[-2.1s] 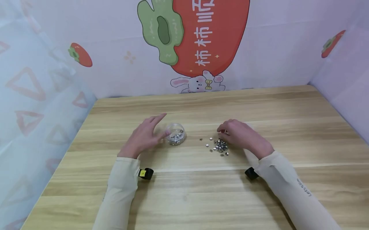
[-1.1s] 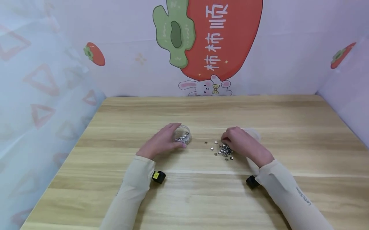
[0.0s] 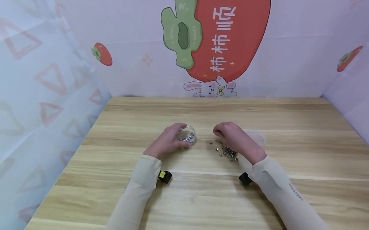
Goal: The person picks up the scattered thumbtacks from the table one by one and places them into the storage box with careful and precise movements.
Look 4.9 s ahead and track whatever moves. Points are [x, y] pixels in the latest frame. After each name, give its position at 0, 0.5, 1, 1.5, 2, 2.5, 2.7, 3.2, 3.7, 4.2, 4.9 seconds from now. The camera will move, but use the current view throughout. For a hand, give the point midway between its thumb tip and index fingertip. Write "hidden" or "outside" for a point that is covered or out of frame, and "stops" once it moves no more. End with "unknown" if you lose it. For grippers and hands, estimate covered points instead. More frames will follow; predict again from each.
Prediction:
silver thumbtack: [214, 133] [190, 128] hidden hidden hidden hidden hidden hidden hidden hidden hidden
silver thumbtack: hidden hidden hidden hidden hidden hidden hidden hidden [232, 143] [226, 141] [187, 129]
right hand: [212, 135] [188, 130] [183, 129] [190, 130] [227, 131] [234, 138] [233, 140] [229, 145] [229, 145] [223, 142] [184, 131]

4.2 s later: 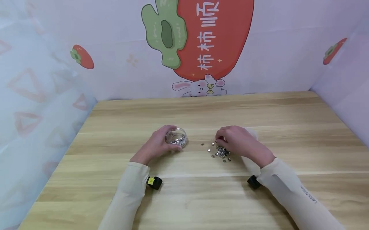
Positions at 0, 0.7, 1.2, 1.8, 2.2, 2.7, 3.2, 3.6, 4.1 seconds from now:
silver thumbtack: [217, 141] [176, 132] [177, 130] hidden hidden hidden hidden hidden hidden
silver thumbtack: [213, 144] [213, 144] [213, 144] [213, 144] [213, 144] [213, 144] [213, 143] [213, 144] [205, 137]
right hand: [214, 142] [173, 134] [174, 130] [172, 126] [187, 129] [207, 135] [210, 145] [213, 145] [203, 139]

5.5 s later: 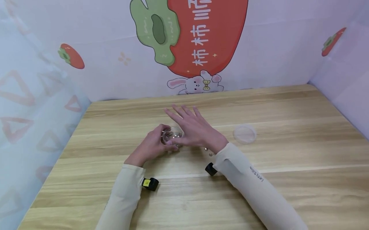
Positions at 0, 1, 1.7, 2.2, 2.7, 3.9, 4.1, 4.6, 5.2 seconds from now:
silver thumbtack: hidden hidden [200, 141] [181, 130] hidden hidden hidden hidden hidden
right hand: [164, 127] [195, 138] [198, 143] [178, 132] [162, 134] [206, 131] [207, 133] [211, 146] [211, 145]

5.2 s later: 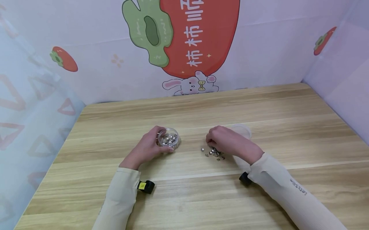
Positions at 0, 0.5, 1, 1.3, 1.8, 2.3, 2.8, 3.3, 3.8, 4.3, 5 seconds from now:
silver thumbtack: [209, 143] [204, 132] [165, 130] hidden hidden hidden hidden hidden hidden hidden hidden
silver thumbtack: [223, 157] [223, 157] [223, 157] [223, 157] [223, 157] [223, 157] [223, 157] [223, 158] [220, 150] [172, 134] hidden
right hand: [207, 145] [202, 135] [162, 133] [158, 132] [161, 130] [196, 142] [216, 151] [222, 161] [219, 153] [171, 138] [154, 135]

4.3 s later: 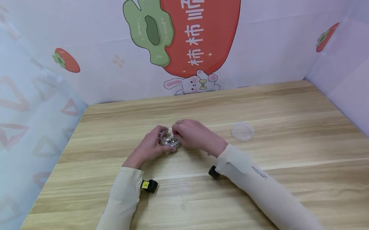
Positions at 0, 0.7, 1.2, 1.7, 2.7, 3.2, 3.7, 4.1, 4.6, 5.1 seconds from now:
silver thumbtack: [221, 158] [221, 158] [221, 158] [221, 158] [217, 152] [191, 133] [168, 129] hidden hidden hidden
right hand: [173, 137] [156, 134] [190, 146] [209, 153] [218, 156] [188, 135] [164, 131] [157, 132] unknown

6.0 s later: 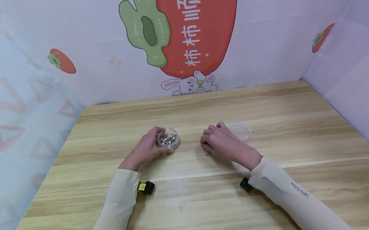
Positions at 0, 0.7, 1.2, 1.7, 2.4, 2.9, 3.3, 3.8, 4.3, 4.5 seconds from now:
silver thumbtack: [202, 146] [166, 132] hidden hidden hidden hidden hidden hidden hidden hidden
silver thumbtack: [207, 155] [207, 155] [207, 155] hidden hidden [207, 153] [205, 153] [203, 144] [173, 133] [168, 132]
right hand: [200, 146] [164, 135] [156, 132] unknown

